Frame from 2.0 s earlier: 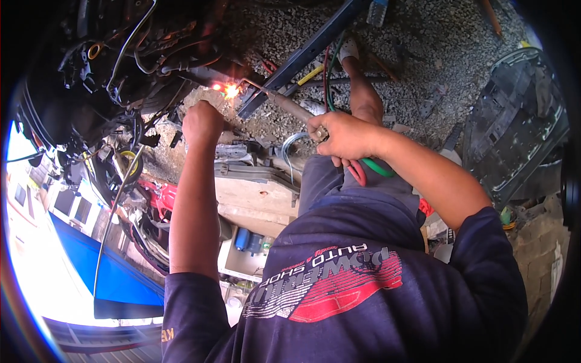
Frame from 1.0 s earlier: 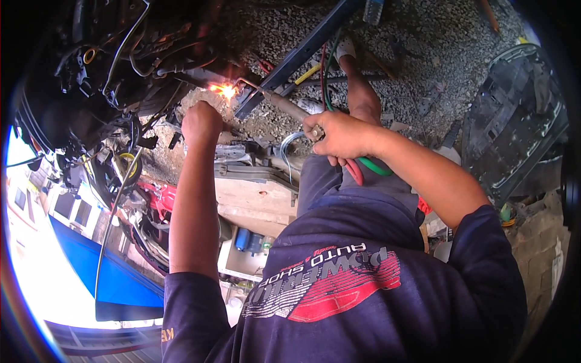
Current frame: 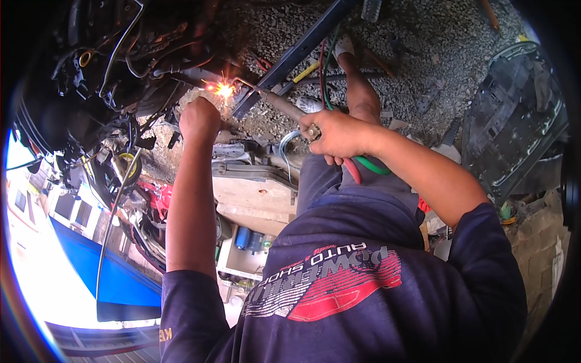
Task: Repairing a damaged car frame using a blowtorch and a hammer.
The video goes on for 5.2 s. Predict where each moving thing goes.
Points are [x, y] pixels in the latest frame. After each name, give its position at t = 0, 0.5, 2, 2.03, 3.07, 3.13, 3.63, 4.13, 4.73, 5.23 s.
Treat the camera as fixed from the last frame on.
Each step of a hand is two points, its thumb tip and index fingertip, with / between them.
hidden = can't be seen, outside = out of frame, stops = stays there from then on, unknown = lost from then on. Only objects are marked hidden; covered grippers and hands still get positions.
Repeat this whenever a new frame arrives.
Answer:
gas blowtorch with red and green hoses: [285, 106] [285, 106] [286, 107] [287, 107] [284, 106] [284, 106] [284, 103] [304, 101] [291, 173] [308, 204]
thin metal filler rod: [211, 94] [211, 94] [213, 96] [214, 97] hidden hidden [211, 161] [246, 226] [302, 222] [311, 223]
left hand: [212, 113]/[205, 111] [208, 109]/[206, 111] [214, 113]/[206, 111] [213, 111]/[206, 110] [206, 115]/[204, 117] [204, 117]/[204, 119] [211, 174]/[208, 170] [250, 241]/[246, 234] [312, 231]/[308, 226] [320, 228]/[317, 223]
right hand: [313, 148]/[308, 138] [315, 150]/[310, 140] [315, 149]/[310, 139] [315, 149]/[310, 139] [316, 148]/[305, 135] [315, 147]/[305, 134] [315, 146]/[307, 134] [353, 155]/[349, 146] [356, 199]/[346, 191] [355, 220]/[343, 203]

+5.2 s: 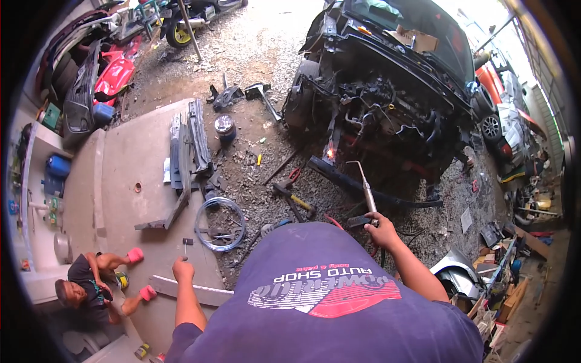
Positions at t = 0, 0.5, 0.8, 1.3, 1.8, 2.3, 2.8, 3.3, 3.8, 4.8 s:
gas blowtorch with red and green hoses: [369, 198] hidden hidden hidden hidden [359, 192] [360, 200] [432, 195] [464, 207] [491, 122]
thin metal filler rod: [185, 250] [202, 246] [214, 271] [221, 292] [209, 271] [210, 270] hidden hidden hidden hidden
left hand: [186, 263]/[186, 258] [209, 262]/[209, 261] [228, 286]/[226, 282] [223, 306]/[222, 306] [216, 283]/[213, 280] [214, 287]/[212, 288] [207, 244]/[208, 247] [219, 204]/[219, 206] [223, 201]/[222, 202] [194, 265]/[193, 263]
right hand: [366, 227]/[367, 217] [372, 226]/[376, 213] [361, 217]/[361, 206] [360, 217]/[360, 208] [364, 219]/[364, 212] [371, 221]/[370, 217] [357, 228]/[358, 228] [415, 208]/[412, 208] [446, 214]/[443, 214] [475, 125]/[469, 121]

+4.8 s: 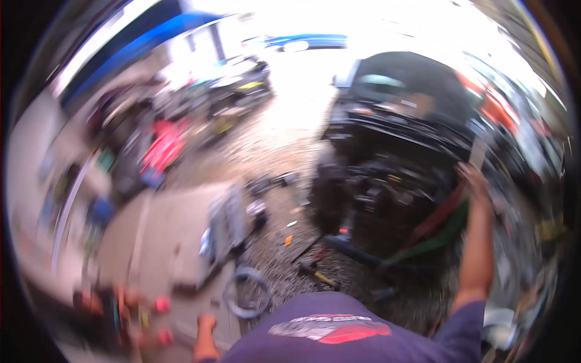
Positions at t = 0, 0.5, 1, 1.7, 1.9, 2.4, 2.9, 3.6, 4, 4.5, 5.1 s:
gas blowtorch with red and green hoses: [478, 154] [395, 243] [369, 259] [362, 267] [364, 270] [370, 252] [357, 263] [287, 255] [285, 255] [293, 256] [295, 243]
thin metal filler rod: hidden [230, 328] hidden hidden hidden [216, 242] [264, 173] hidden hidden hidden hidden
left hand: [214, 317]/[213, 316] [228, 340]/[225, 341] [228, 327]/[222, 325] [213, 319]/[206, 313] [209, 309]/[204, 303] [209, 248]/[211, 243] [256, 174]/[261, 172] [288, 157]/[293, 161] [285, 176]/[291, 180] [291, 222]/[297, 225] [290, 233]/[300, 235]
right hand: [462, 165]/[458, 164] [393, 265]/[392, 263] [373, 281]/[374, 278] [358, 291]/[358, 292] [357, 295]/[359, 294] [357, 271]/[358, 272] [335, 270]/[337, 273] [266, 242]/[266, 249] [267, 244]/[266, 251] [279, 237]/[278, 244] [280, 229]/[280, 238]

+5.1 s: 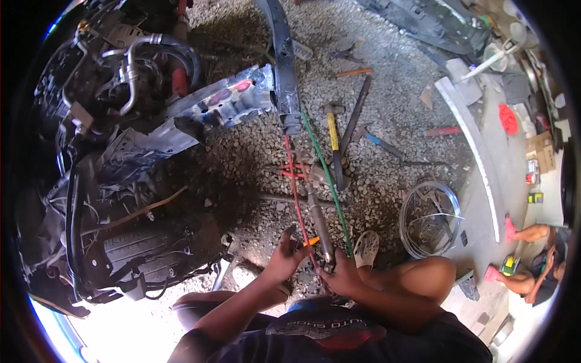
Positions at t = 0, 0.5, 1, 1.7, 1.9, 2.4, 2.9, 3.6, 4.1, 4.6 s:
gas blowtorch with red and green hoses: [319, 222] [286, 215] [274, 206] [273, 212] [271, 209] [275, 208] [286, 209] [270, 177] [287, 175] [303, 211]
left hand: [312, 246]/[296, 226] [309, 236]/[305, 229] [300, 224]/[294, 203] [297, 233]/[292, 213] [294, 230]/[289, 212] [297, 234]/[293, 214] [312, 243]/[292, 227] [295, 216]/[279, 201] [303, 212]/[289, 197] [323, 238]/[307, 222]
right hand: [317, 271]/[331, 257] [302, 270]/[311, 251] [299, 265]/[302, 239] [300, 269]/[303, 248] [298, 267]/[302, 250] [298, 265]/[303, 247] [306, 274]/[315, 254] [288, 249]/[302, 226] [291, 246]/[307, 229] [316, 269]/[328, 253]

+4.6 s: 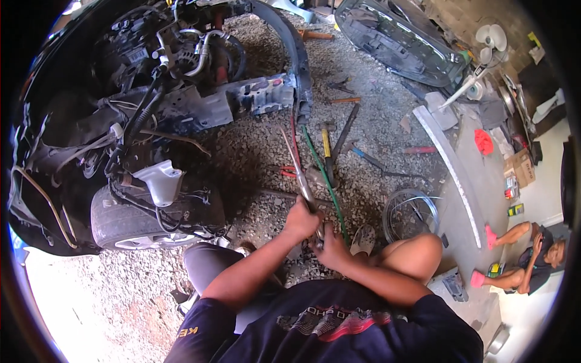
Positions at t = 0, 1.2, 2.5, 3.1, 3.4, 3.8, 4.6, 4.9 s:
gas blowtorch with red and green hoses: [304, 188] [303, 182] [271, 200] [281, 200] [281, 202] [284, 199] [290, 188] [287, 188]
yellow-handled hammer: [327, 150] [327, 150] [327, 150] [327, 150] [327, 153] [329, 147] [358, 148] [369, 130]
left hand: [320, 210]/[306, 200] [317, 207]/[304, 194] [279, 217]/[270, 212] [285, 217]/[280, 216] [285, 219]/[280, 217] [284, 215]/[279, 212] [289, 208]/[287, 207] [286, 208]/[285, 207]
right hand: [312, 242]/[324, 226] [295, 253]/[300, 222] [307, 260]/[304, 243] [333, 190]/[345, 181] [327, 182]/[338, 176] [336, 162]/[337, 166] [364, 157]/[368, 165] [362, 128]/[365, 138]

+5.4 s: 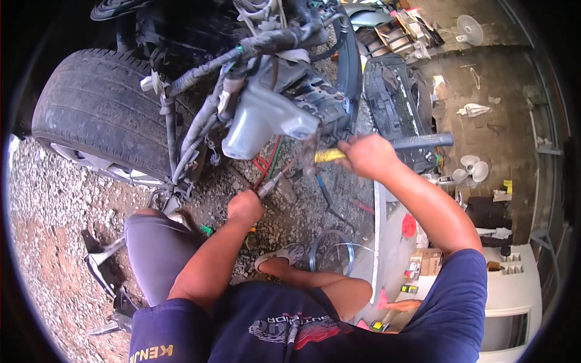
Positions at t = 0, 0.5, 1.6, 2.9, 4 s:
yellow-handled hammer: [354, 152] [345, 142] [349, 119] [337, 178] [341, 168]
right hand: [341, 162]/[351, 149] [331, 153]/[340, 142] [335, 132]/[346, 124] [339, 189]/[350, 168] [342, 177]/[352, 158]

